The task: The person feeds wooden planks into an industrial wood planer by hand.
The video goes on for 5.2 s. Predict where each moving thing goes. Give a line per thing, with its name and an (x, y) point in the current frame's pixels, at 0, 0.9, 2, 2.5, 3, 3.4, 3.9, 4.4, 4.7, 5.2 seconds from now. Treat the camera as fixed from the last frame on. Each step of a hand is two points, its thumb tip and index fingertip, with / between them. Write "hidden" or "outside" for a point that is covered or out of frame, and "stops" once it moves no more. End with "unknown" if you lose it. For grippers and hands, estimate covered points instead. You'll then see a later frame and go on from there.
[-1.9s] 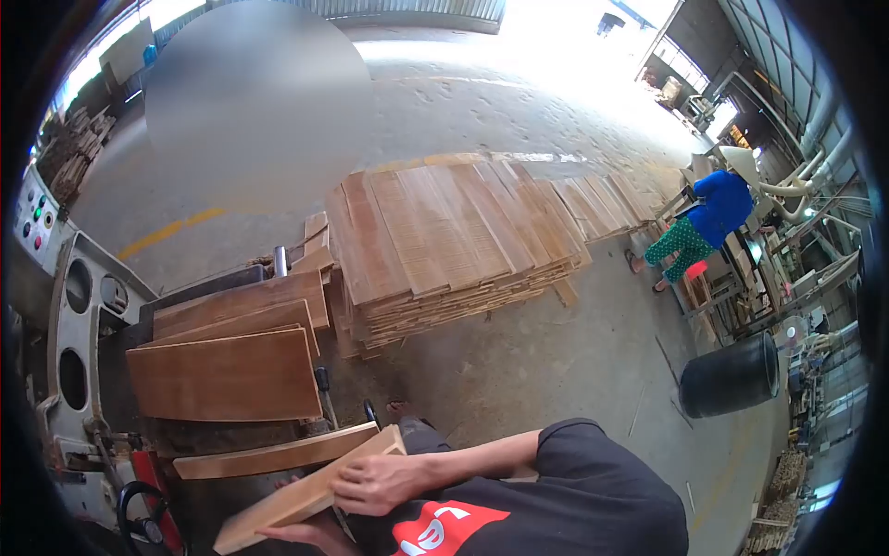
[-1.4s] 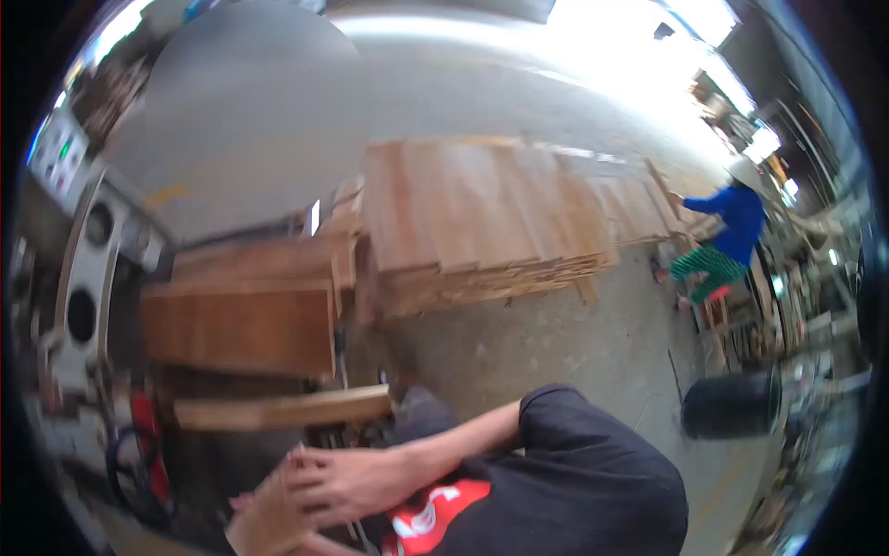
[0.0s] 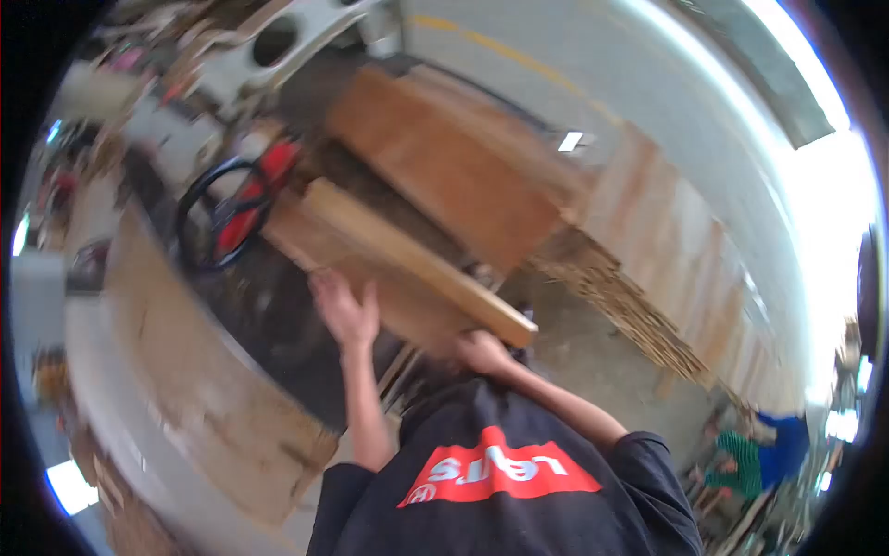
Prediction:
brown wooden plank: (364, 282) (310, 235) hidden hidden hidden hidden hidden hidden hidden hidden
left hand: (369, 282)/(330, 270) (317, 261)/(288, 248) (401, 395)/(393, 381) (410, 384)/(401, 374) (412, 389)/(403, 382) (414, 394)/(407, 389) (413, 401)/(406, 398) (414, 423)/(408, 421) stops
right hand: (444, 339)/(448, 348) (345, 251)/(347, 265) (557, 373)/(557, 367) (538, 417)/(540, 411) (560, 325)/(564, 317) (531, 236)/(536, 221) (489, 255)/(492, 240) (488, 308)/(489, 295) (501, 341)/(501, 330) (514, 372)/(513, 364)

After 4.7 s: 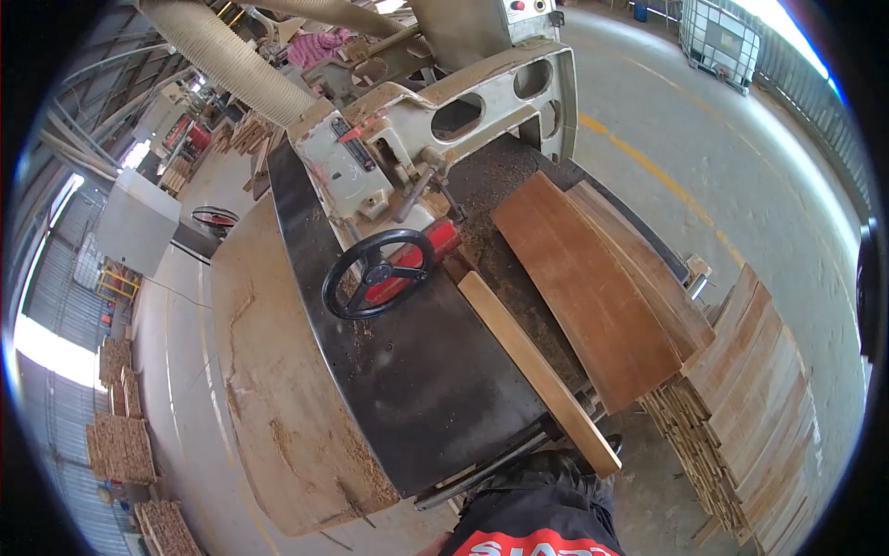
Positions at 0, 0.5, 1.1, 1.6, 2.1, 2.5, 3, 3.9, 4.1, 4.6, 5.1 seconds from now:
left hand: (472, 511)/(467, 508) (469, 514)/(464, 511) (468, 519)/(464, 517) (469, 535)/(465, 532) (470, 548)/(467, 545) (459, 547)/(457, 542) (513, 454)/(510, 433) (518, 390)/(526, 389) (535, 409)/(537, 407) (524, 409)/(523, 406) (532, 416)/(530, 411)
right hand: (595, 474)/(597, 464) (594, 502)/(594, 494) (594, 522)/(594, 515) (607, 529)/(605, 523) (609, 521)/(606, 516) (570, 514)/(564, 504) (554, 411)/(566, 383) (564, 423)/(569, 397) (583, 395)/(591, 374) (603, 365)/(650, 299) (596, 371)/(636, 316)

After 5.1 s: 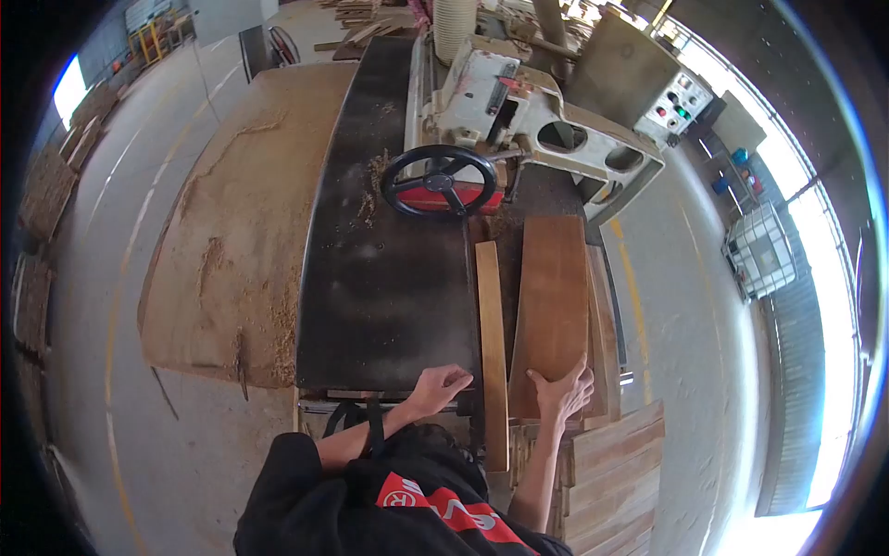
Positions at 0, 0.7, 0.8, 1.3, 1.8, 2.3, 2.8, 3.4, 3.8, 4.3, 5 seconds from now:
reddish-brown wooden plank: (553, 314) (551, 325) (556, 336) (465, 344) (392, 339) (409, 345) (409, 349) (443, 306) (443, 275) (439, 239) (436, 231)
left hand: (470, 378)/(466, 374) (464, 342)/(466, 341) (458, 336)/(466, 343) (425, 380)/(435, 373) (395, 377)/(383, 352) (427, 468)/(390, 403) (390, 458)/(379, 405) (415, 407)/(407, 353) (413, 359)/(405, 304) (416, 308)/(406, 255) (418, 297)/(400, 256)
right hand: (534, 376)/(590, 354) (562, 386)/(570, 372) (580, 400)/(581, 383) (503, 417)/(497, 401) (416, 418)/(412, 393) (454, 393)/(455, 360) (445, 411)/(457, 386) (441, 384)/(448, 363) (437, 317)/(446, 308) (431, 281)/(440, 260) (536, 373)/(591, 332)

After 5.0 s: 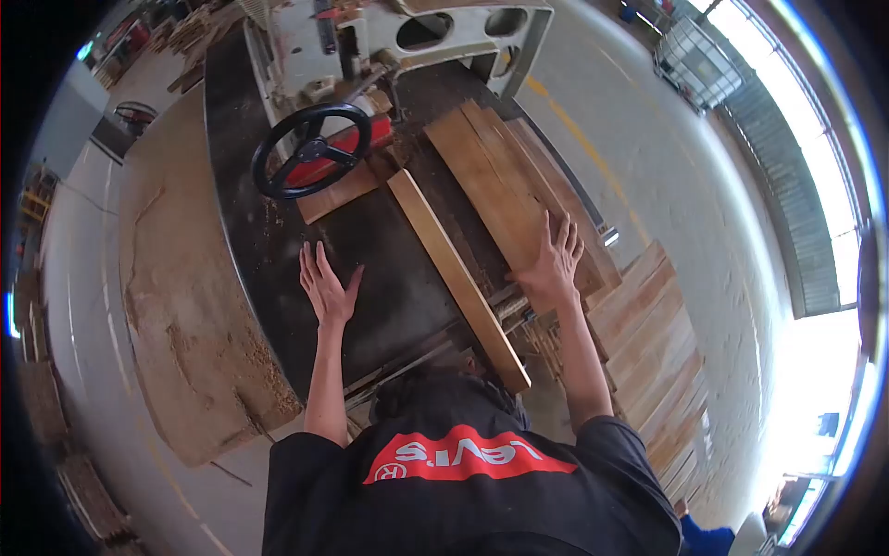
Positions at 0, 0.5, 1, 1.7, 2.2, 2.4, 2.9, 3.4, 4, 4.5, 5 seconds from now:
narrow wooden strip: (456, 274) (456, 274) (456, 274) (456, 274) (456, 274) (456, 274) (456, 274) (456, 274) (442, 261) (408, 255) (404, 253)
pale wooden plank: (500, 190) (498, 206) (464, 254) (382, 325) (375, 302) (372, 291) (366, 280) (367, 277) (367, 284) (363, 279) (363, 276)
left hand: (358, 265)/(318, 239) (354, 268)/(324, 245) (483, 413)/(430, 334) (452, 423)/(385, 375) (432, 395)/(383, 352) (425, 385)/(379, 338) (422, 369)/(370, 326) (431, 372)/(368, 325) stops
right hand: (512, 277)/(548, 211) (504, 276)/(537, 223) (519, 326)/(486, 313) (438, 367)/(433, 338) (435, 361)/(437, 328) (424, 349)/(423, 316) (411, 334)/(414, 302) (446, 310)/(453, 275) (467, 304)/(468, 276) (414, 301)/(406, 280) (397, 298)/(398, 268)

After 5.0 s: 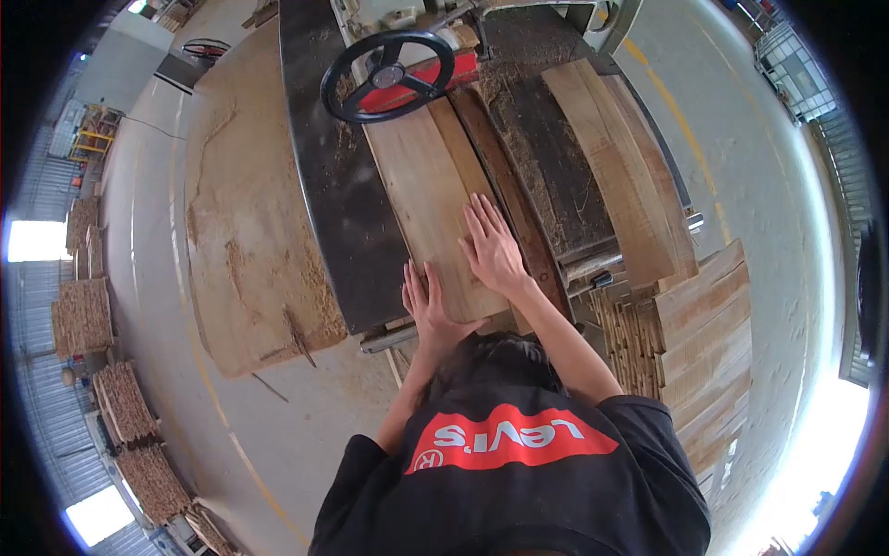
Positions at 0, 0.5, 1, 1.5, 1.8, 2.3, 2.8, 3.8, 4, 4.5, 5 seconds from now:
narrow wooden strip: (479, 192) (479, 185) (478, 184) (480, 191) (481, 191) (479, 189) (475, 184) (475, 185) (479, 186) (476, 192) (484, 240)
reddish-brown wooden plank: hidden hidden hidden hidden hidden (240, 69) (240, 69) (242, 156) (259, 190) (309, 296) (347, 313)
pale wooden plank: (431, 208) (422, 179) (415, 159) (278, 17) stops
left hand: (488, 317)/(428, 263) (475, 280)/(415, 224) (448, 213)/(391, 161) (431, 184)/(379, 157) (422, 182)/(378, 160) (418, 184)/(385, 165) (369, 187)/(347, 170) (260, 208)/(230, 199) (266, 233)/(281, 223) (320, 338)/(353, 289) (413, 344)/(361, 337)
right hand: (464, 238)/(470, 206) (466, 237)/(475, 199) (463, 239)/(470, 202) (467, 244)/(476, 206) (470, 247)/(474, 210) (486, 256)/(472, 219) (480, 256)/(470, 215) (474, 252)/(472, 226) (478, 255)/(474, 230) (468, 256)/(470, 224) (486, 283)/(484, 248)

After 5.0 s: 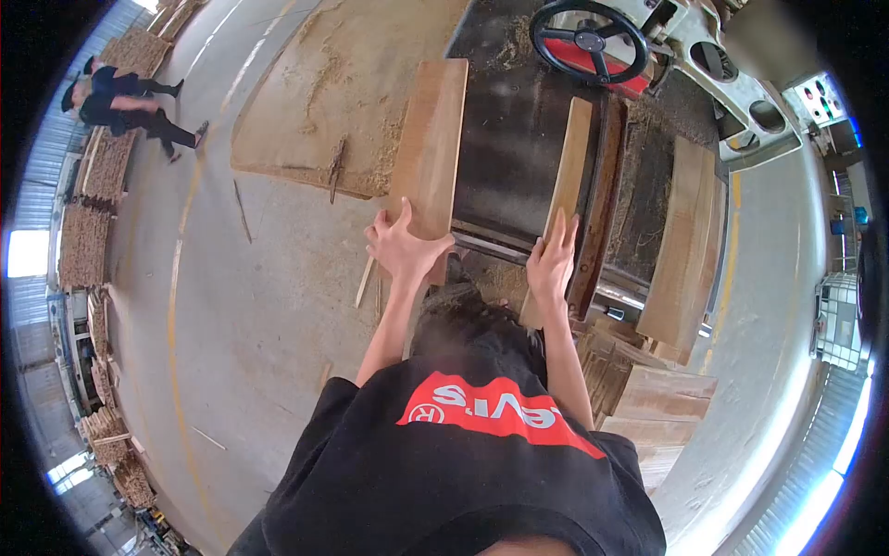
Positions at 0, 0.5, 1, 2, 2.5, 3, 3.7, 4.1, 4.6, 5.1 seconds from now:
narrow wooden strip: (563, 206) (599, 235) (599, 223) (601, 224) (580, 195) (589, 158) (584, 158) (581, 158) (578, 166) (580, 177)
reddish-brown wooden plank: (428, 164) (475, 176) (484, 173) (513, 175) (550, 175) (559, 118) (541, 60) (541, 60) hidden hidden
pale wooden plank: outside outside outside outside outside outside outside (426, 12) (423, 72) (431, 139)
left hand: (447, 239)/(406, 201) (470, 262)/(443, 213) (455, 242)/(437, 223) (474, 300)/(481, 207) (506, 298)/(515, 222) (538, 205)/(539, 135) (454, 46)/(421, 18) (440, 53)/(403, 43) (385, 103)/(430, 84) (412, 192)/(450, 169)
right hand: (542, 237)/(565, 208) (593, 258)/(610, 237) (590, 256)/(602, 235) (600, 258)/(612, 236) (541, 223)/(556, 200) (550, 222)/(569, 196) (542, 228)/(559, 198) (542, 227)/(558, 198) (545, 228)/(556, 197) (547, 259)/(550, 216)

